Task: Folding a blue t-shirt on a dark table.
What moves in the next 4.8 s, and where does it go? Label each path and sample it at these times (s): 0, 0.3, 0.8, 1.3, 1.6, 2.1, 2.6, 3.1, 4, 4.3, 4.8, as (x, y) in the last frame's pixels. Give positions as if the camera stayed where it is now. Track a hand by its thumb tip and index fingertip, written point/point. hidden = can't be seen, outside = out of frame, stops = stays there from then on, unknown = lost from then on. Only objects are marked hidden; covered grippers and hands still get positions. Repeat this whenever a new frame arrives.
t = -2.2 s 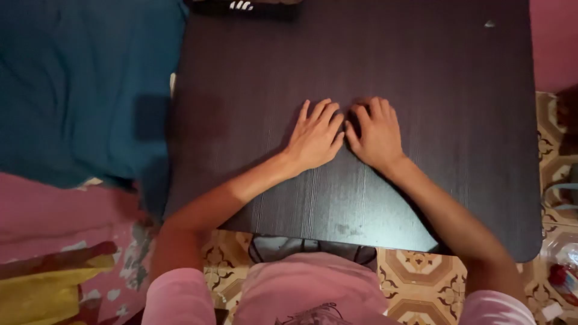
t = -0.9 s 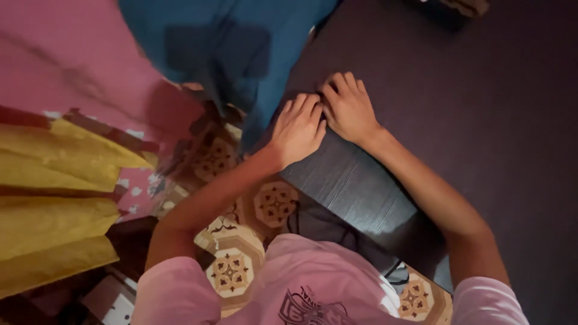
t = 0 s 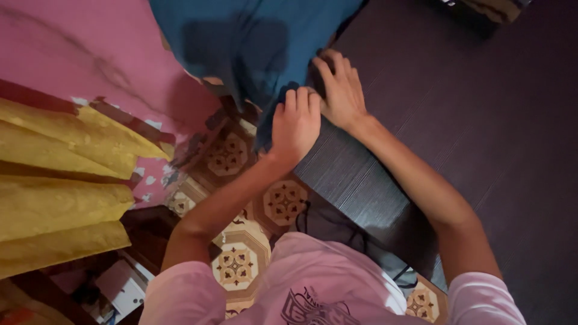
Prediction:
blue t-shirt: (248, 32) (248, 32) (249, 33) (286, 38) (302, 53) (342, 79) (386, 116) (415, 141) (461, 148) (468, 152) (479, 155)
left hand: (309, 99)/(307, 95) (292, 98)/(290, 102) (310, 91)/(309, 84) (357, 107)/(350, 97) (360, 136)/(370, 121) (409, 169)/(394, 150) (439, 138)/(425, 86) (463, 170)/(458, 117) (495, 174)/(500, 150) (490, 141)/(497, 110) (483, 118)/(480, 69)
right hand: (310, 90)/(314, 59) (303, 81)/(305, 71) (338, 63)/(329, 39) (373, 59)/(372, 47) (384, 95)/(389, 84) (420, 150)/(419, 129) (434, 206)/(440, 190) (481, 144)/(483, 117) (553, 117)/(553, 104) (564, 122)/outside (576, 130)/outside

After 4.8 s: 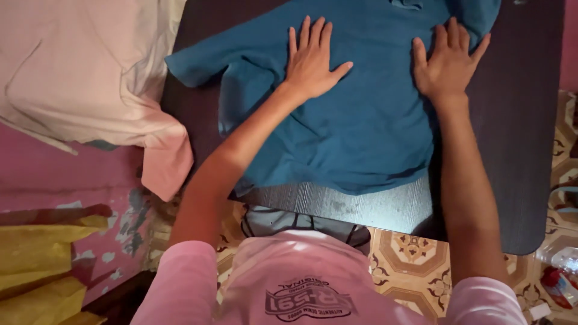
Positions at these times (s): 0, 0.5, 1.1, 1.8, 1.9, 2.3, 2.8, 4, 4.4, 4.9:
blue t-shirt: (343, 95) (346, 85) (348, 75) (349, 74) (349, 73) (347, 71) (344, 55) (337, 35) (346, 23) (350, 15)
left hand: (349, 63)/(327, 22) (356, 57)/(345, 9) (350, 59)/(344, 18) (347, 38)/outside (346, 38)/(312, 0) (367, 63)/(369, 32) (385, 105)/(386, 96) (292, 46)/(300, 30) outside (349, 50)/(391, 37)
right hand: (420, 43)/(440, 28) (416, 51)/(434, 55) (505, 31)/(506, 10) (493, 64)/(516, 51) (497, 65)/(521, 55) (469, 75)/(474, 70) (456, 80)/(456, 66) (443, 51)/(454, 45) (445, 51)/(451, 47) (451, 46)/(463, 37)

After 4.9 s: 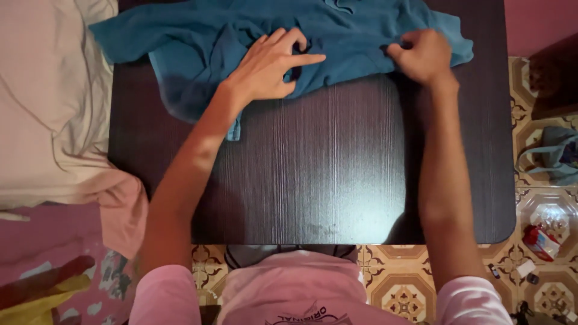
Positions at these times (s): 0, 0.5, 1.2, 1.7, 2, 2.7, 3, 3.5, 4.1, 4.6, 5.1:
blue t-shirt: (284, 36) (275, 36) (271, 40) (284, 47) (285, 58) (289, 85) (290, 91) (293, 99) (286, 120) (285, 138) (285, 139)
left hand: (289, 75)/(326, 57) (309, 49)/(299, 55) (309, 55)/(323, 62) (290, 87)/(292, 54) (268, 95)/(275, 68) (217, 115)/(190, 77) (208, 136)/(191, 106) (197, 152)/(194, 138) (174, 198)/(176, 182) (159, 202)/(157, 185) (187, 221)/(190, 216)
right hand: (394, 50)/(404, 39) (380, 31)/(397, 19) (350, 65)/(344, 38) (361, 112)/(346, 80) (369, 148)/(359, 120) (362, 159)/(373, 130) (336, 158)/(351, 122) (348, 176)/(361, 140) (376, 195)/(387, 155) (387, 222)/(393, 178) (381, 174)/(387, 149)

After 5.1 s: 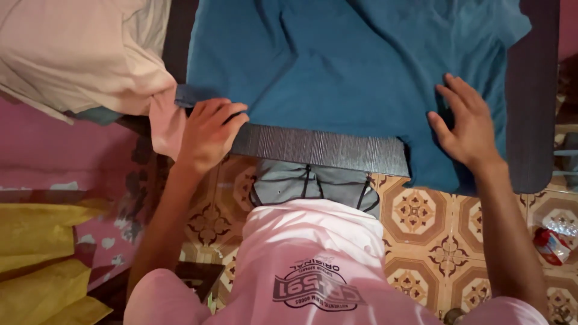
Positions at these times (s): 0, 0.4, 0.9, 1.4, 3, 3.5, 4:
blue t-shirt: (348, 56) (348, 69) (342, 72) (345, 79) (337, 90) (337, 92) (341, 85)
left hand: (238, 124)/(244, 117) (240, 136)/(238, 129) (240, 122)/(225, 90) (268, 71)/(251, 59) outside outside outside
right hand: (431, 115)/(442, 90) (449, 110)/(461, 104) (431, 96)/(445, 70) (449, 60)/(455, 55) (463, 14)/outside outside outside

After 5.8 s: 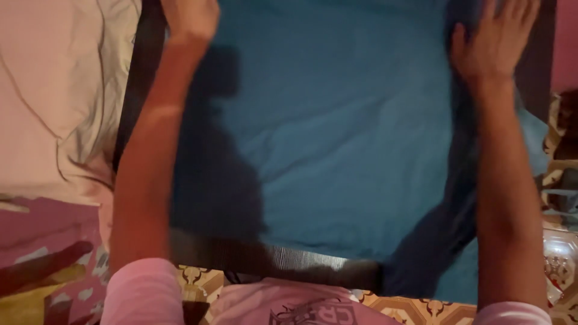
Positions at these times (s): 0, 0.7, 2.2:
blue t-shirt: (325, 113) (324, 86) (308, 121)
right hand: (458, 31)/outside (388, 155)/(415, 123) (312, 165)/(317, 127)

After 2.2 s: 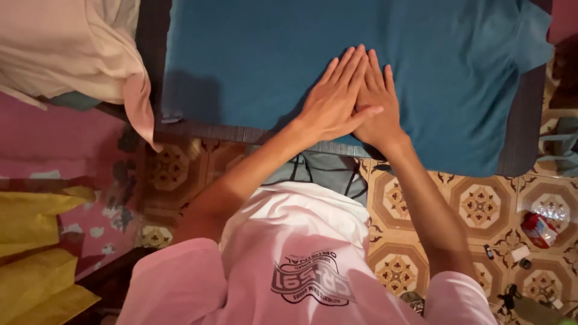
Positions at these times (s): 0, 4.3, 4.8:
right hand: (342, 98)/(352, 57) (465, 15)/outside (464, 24)/outside

